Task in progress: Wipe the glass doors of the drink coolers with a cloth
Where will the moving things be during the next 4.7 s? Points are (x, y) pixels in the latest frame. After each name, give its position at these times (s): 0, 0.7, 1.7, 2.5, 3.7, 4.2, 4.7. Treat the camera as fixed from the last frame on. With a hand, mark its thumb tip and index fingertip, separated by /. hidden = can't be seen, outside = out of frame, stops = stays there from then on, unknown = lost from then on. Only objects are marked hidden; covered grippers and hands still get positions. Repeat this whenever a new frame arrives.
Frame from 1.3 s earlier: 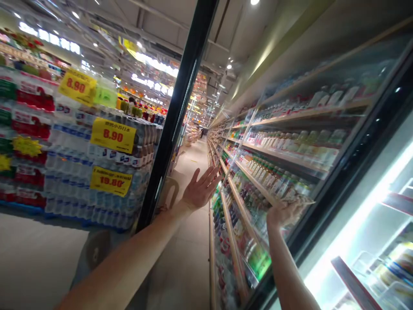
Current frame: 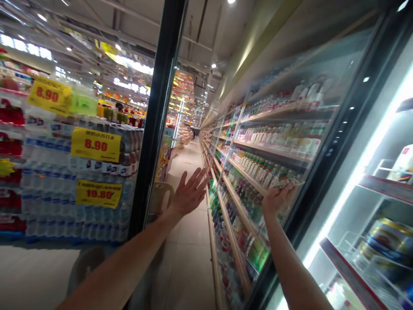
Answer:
small whitish wiping cloth: (284, 190) (250, 179) (289, 161) (283, 140) (246, 97) (245, 78) (294, 124)
left hand: (204, 190)/(210, 177) (204, 190)/(211, 176) (203, 189)/(210, 177) (206, 158)/(209, 138) (207, 116)/(206, 96) (205, 119)/(205, 101) (205, 122)/(205, 103)
right hand: (272, 189)/(283, 180) (237, 190)/(237, 177) (275, 166)/(285, 154) (272, 151)/(275, 139) (249, 119)/(247, 104) (246, 99)/(244, 81) (280, 133)/(283, 120)

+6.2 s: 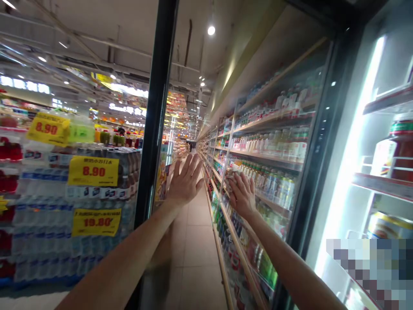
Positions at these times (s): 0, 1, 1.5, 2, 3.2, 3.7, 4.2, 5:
small whitish wiping cloth: (232, 181) (268, 189) (239, 201) (252, 198) (211, 235) (205, 249) (199, 239) (218, 227)
left hand: (202, 177)/(204, 160) (201, 190)/(203, 174) (201, 190)/(203, 174) (202, 191)/(204, 175) (192, 205)/(199, 191) (187, 217)/(195, 203) (174, 218)/(182, 204) (178, 216)/(182, 202)
right hand: (237, 187)/(234, 174) (259, 195)/(269, 184) (238, 209)/(238, 195) (246, 205)/(247, 191) (214, 245)/(205, 237) (213, 252)/(200, 247) (204, 245)/(193, 240) (220, 234)/(213, 226)

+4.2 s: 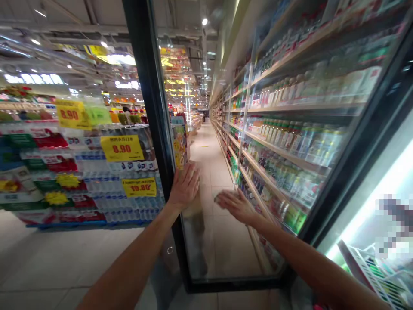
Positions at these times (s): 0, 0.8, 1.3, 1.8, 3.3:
small whitish wiping cloth: (223, 198) (240, 187) (260, 185) hidden (245, 176)
left hand: (196, 182)/(201, 168) (199, 180)/(201, 167) (204, 187)/(201, 173) unknown
right hand: (229, 203)/(218, 199) (243, 193)/(236, 186) (249, 195)/(249, 185) unknown

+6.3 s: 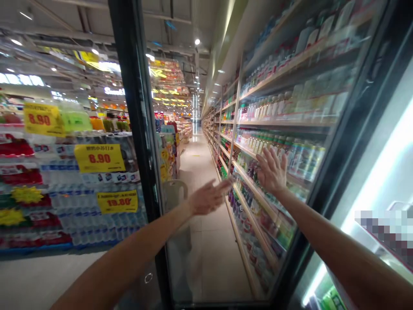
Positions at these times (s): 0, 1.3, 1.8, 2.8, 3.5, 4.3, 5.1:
small whitish wiping cloth: (225, 185) (189, 126) (184, 125) (222, 176) (182, 124) (183, 137) (197, 137)
left hand: (214, 191)/(218, 184) (204, 142)/(205, 126) (203, 150)/(208, 132) (223, 176)/(235, 170) (202, 146)/(203, 128) (200, 156)/(202, 141) (206, 153)/(211, 138)

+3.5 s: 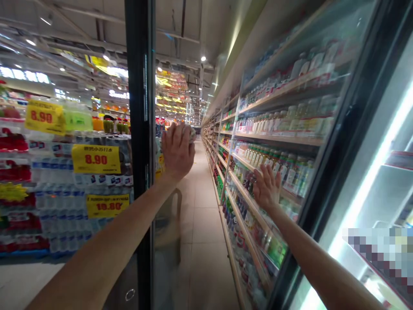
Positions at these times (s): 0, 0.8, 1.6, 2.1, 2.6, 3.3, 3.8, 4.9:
small whitish wiping cloth: (185, 135) (184, 146) (197, 148) (216, 130) (232, 147) (219, 158) (263, 159) (230, 142)
left hand: (201, 157)/(203, 140) (199, 166)/(201, 152) (205, 164)/(210, 150) (228, 154)/(233, 140) (234, 161)/(241, 148) (208, 170)/(205, 146) (208, 163)/(203, 143) (207, 163)/(203, 142)
right hand: (255, 183)/(255, 170) (256, 185)/(255, 171) (255, 185)/(255, 172) (256, 185)/(256, 172) (256, 185)/(258, 172) (213, 166)/(216, 153) (250, 170)/(255, 154) (231, 158)/(231, 143)

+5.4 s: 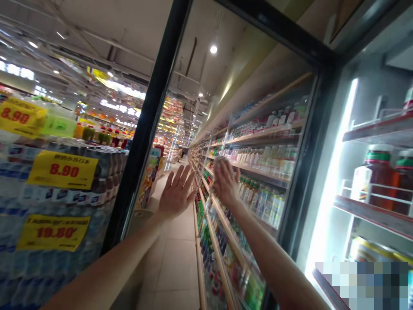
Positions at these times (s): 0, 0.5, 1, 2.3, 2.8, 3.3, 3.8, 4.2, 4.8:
small whitish wiping cloth: (222, 166) (236, 162) (264, 156) (240, 164) (259, 185) (271, 210) (265, 228) (262, 234) (247, 236)
left hand: (196, 190)/(197, 171) (196, 190)/(197, 172) (192, 172)/(190, 152) (191, 173)/(188, 154) (190, 175)/(189, 156) (187, 190)/(190, 172) (186, 191)/(189, 173) (182, 205)/(186, 188) (180, 209)/(185, 193)
right hand: (224, 180)/(224, 168) (231, 176)/(232, 163) (254, 162)/(261, 152) (237, 175)/(235, 163) (247, 190)/(252, 178) (258, 206)/(265, 196) (252, 223)/(261, 212) (249, 229)/(256, 218) (232, 242)/(239, 228)

